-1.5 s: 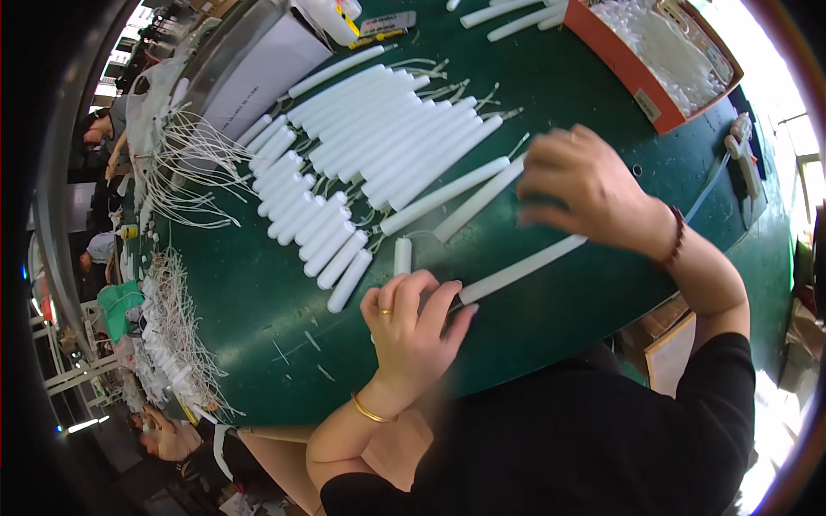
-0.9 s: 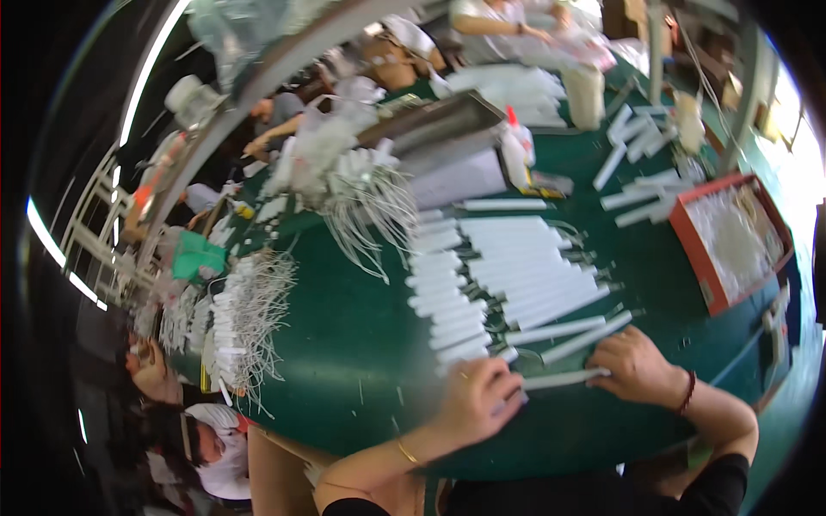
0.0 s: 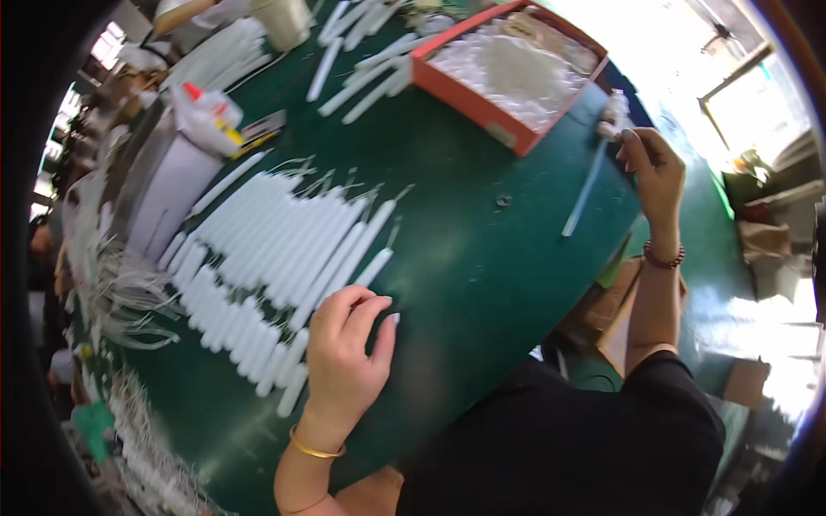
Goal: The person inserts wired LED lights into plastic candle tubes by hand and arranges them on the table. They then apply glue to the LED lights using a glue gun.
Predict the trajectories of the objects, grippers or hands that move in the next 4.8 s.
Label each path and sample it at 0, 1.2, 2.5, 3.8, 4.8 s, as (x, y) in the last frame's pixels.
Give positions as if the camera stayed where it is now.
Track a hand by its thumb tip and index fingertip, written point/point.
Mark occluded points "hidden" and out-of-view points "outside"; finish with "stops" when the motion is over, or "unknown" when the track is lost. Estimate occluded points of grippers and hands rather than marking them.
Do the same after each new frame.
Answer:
white hot glue gun: (616, 116) (515, 179) (494, 245) (490, 204) (484, 191)
white wired candle tube: (369, 273) (392, 267) (369, 263) (380, 276) (408, 296)
left hand: (384, 320)/(380, 300) (402, 262)/(400, 245) (389, 240)/(390, 236) (400, 260)/(398, 252) (441, 281)/(438, 277)
right hand: (622, 137)/(615, 138) (513, 208)/(504, 172) (501, 257)/(493, 229) (534, 209)/(517, 185) (493, 260)/(482, 244)

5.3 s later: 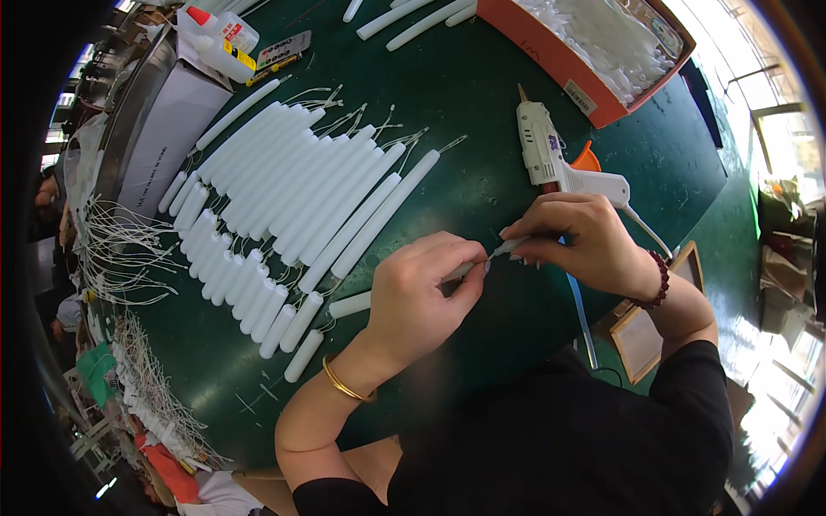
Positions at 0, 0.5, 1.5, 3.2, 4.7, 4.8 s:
white hot glue gun: (547, 155) (547, 155) (547, 155) (544, 219) (558, 171) (558, 171)
white wired candle tube: (407, 288) (367, 300) (444, 289) stops
white wired candle tube: (385, 213) (385, 213) (422, 170) (408, 197) (408, 212) (405, 225)
plastic flame tip: hidden hidden hidden hidden (527, 97) (490, 162)
plastic flame tip: (510, 245) (508, 257) (497, 265) stops
left hand: (478, 265)/(479, 258) (477, 271)/(483, 265) (430, 176)/(422, 163) (444, 169)/(438, 164) (434, 197)/(431, 192) (436, 209)/(430, 201)
right hand: (521, 251)/(512, 238) (522, 257)/(510, 248) (523, 270)/(503, 243) (555, 221)/(559, 203) (557, 110)/(540, 90) (515, 159)/(494, 138)

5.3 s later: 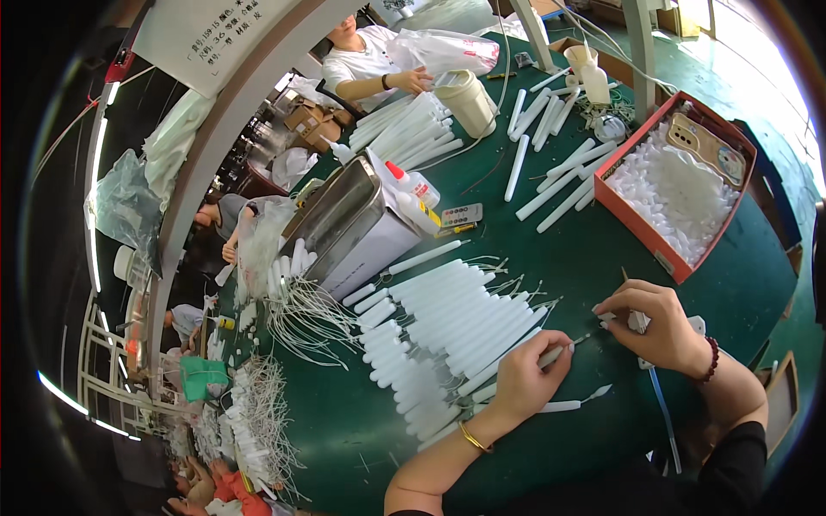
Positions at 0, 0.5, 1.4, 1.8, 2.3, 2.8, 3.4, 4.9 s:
white hot glue gun: (640, 322) (640, 322) (640, 322) (640, 322) (640, 322) (640, 322) (643, 325) (619, 364)
white wired candle tube: (488, 372) (488, 372) (488, 372) (488, 372) (488, 372) (488, 372) (530, 339) (532, 347)
plastic flame tip: (607, 317) (600, 322) (597, 322) (594, 322) (590, 333) (588, 341) (591, 353) (591, 353)
left hand: (569, 347)/(566, 341) (567, 350)/(564, 343) (557, 349)/(555, 341) (561, 347)/(558, 340) (564, 348)/(562, 341) (567, 351)/(570, 345) (533, 345)/(524, 339) (552, 333)/(549, 331)
right hand: (615, 325)/(603, 312) (609, 328)/(598, 317) (607, 326)/(595, 310) (607, 327)/(590, 315) (601, 335)/(589, 326) (595, 344)/(587, 333) (682, 353)/(662, 310) (633, 366)/(633, 347)

